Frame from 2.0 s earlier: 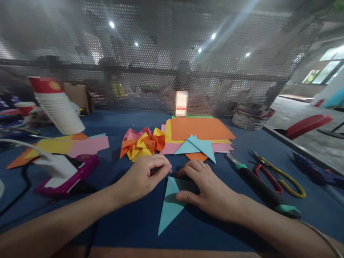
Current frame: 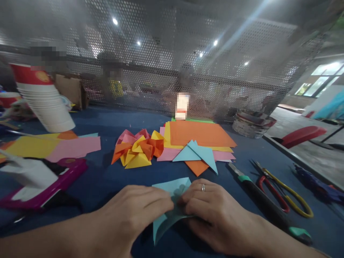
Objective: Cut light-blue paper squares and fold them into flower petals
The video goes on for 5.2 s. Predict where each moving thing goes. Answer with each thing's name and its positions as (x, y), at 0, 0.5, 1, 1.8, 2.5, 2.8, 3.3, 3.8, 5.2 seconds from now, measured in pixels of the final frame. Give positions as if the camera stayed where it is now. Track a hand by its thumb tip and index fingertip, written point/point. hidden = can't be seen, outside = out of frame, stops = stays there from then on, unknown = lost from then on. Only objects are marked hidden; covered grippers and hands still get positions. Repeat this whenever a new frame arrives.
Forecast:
light-blue paper square: (173, 204) (175, 207) (172, 208) (173, 206) (171, 201) (171, 201) (171, 201) (172, 198) (169, 196)
left hand: outside/(177, 215) (164, 202)/(162, 208) (156, 201)/(168, 189) (167, 196)/(160, 204) (164, 192)/(156, 201) (163, 191)/(157, 199) (165, 188)/(156, 199) (165, 194)/(169, 194) (154, 182)/(154, 170)
right hand: (190, 216)/(186, 227) (181, 202)/(184, 207) (180, 207)/(184, 189) (180, 196)/(187, 199) (180, 197)/(189, 205) (180, 199)/(189, 207) (180, 197)/(190, 207) (182, 199)/(191, 207) (185, 191)/(189, 204)

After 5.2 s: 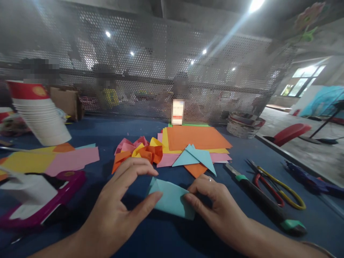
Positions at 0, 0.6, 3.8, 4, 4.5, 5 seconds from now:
light-blue paper square: (172, 199) (175, 201) (161, 212) (160, 214) (160, 213) (159, 211)
scissors with red and yellow handles: (272, 183) (272, 183) (187, 215) stops
left hand: (156, 187)/(156, 175) (167, 196)/(171, 201) (157, 178)/(156, 196) (157, 177)/(156, 195) (157, 179)/(155, 197) (157, 178)/(154, 198)
right hand: (186, 193)/(191, 205) (186, 197)/(190, 207) outside/(188, 223) outside/(188, 219) (167, 245)/(190, 215) (167, 246)/(190, 222)

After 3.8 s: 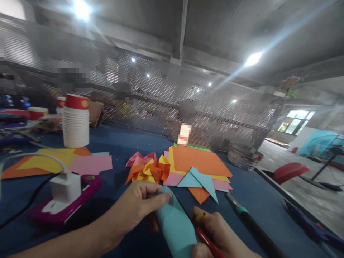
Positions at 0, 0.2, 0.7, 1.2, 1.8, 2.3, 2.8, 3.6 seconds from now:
light-blue paper square: (176, 226) (176, 226) (176, 226) (175, 224) (176, 227) (180, 193) (187, 211) (181, 232)
scissors with red and yellow handles: (200, 228) (200, 229) (200, 230) (199, 230) (198, 231) (239, 197) (254, 208) (277, 225)
left hand: (174, 194)/(170, 211) (175, 193)/(170, 210) (175, 195)/(170, 211) (175, 194)/(169, 212) (176, 196)/(169, 216) (173, 200)/(177, 198) (179, 221)/(184, 216) unknown
right hand: outside/(197, 241) outside/(196, 238) (182, 255)/(196, 236) (182, 256)/(198, 241) outside/(195, 240) (231, 191)/(232, 190) (238, 215)/(231, 191) (194, 241)/(193, 247)

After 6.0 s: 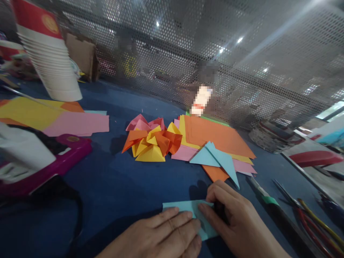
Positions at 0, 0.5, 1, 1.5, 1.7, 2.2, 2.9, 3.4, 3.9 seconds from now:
light-blue paper square: (191, 216) (193, 219) (191, 216) (197, 218) (204, 216) (218, 225) (226, 244) (202, 226) (193, 233)
right hand: (204, 202)/(210, 210) (206, 207)/(205, 196) (206, 219)/(208, 204) (209, 214)/(221, 222) (218, 218)/(231, 230) (231, 223)/(247, 240) (255, 238)/outside (222, 211)/(229, 222) (212, 215)/(218, 222)

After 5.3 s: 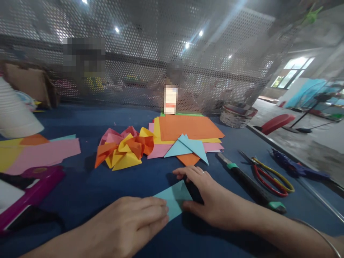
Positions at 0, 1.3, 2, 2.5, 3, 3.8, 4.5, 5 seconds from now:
light-blue paper square: (171, 201) (173, 202) (170, 201) (169, 205) (164, 207) (169, 201) (164, 209) (171, 203)
left hand: (159, 228)/(175, 224) (158, 222)/(176, 222) (148, 219)/(178, 223) (150, 223)/(172, 237) unknown
right hand: (187, 204)/(174, 175) (196, 202)/(176, 175) (179, 204)/(181, 204) stops

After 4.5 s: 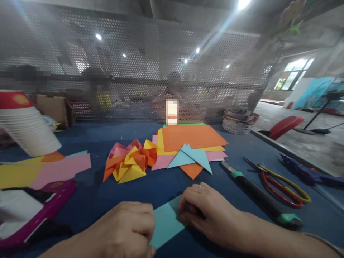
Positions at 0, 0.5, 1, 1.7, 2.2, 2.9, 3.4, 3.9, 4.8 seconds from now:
light-blue paper square: (167, 222) (173, 216) (167, 222) (169, 219) (167, 223) (170, 218) (171, 219) (171, 220) (167, 224)
left hand: (155, 245)/outside (152, 242)/(178, 251) (132, 234)/outside (135, 244)/(171, 250) (138, 237)/outside (141, 247)/outside (138, 242)/outside unknown
right hand: (185, 218)/(185, 216) (184, 216)/(183, 215) (182, 217)/(183, 216) (185, 215)/(184, 216) (176, 227)/(183, 215) (195, 220)/(189, 212) (200, 217)/(191, 206) (197, 206)/(188, 195) (181, 231)/(170, 195)

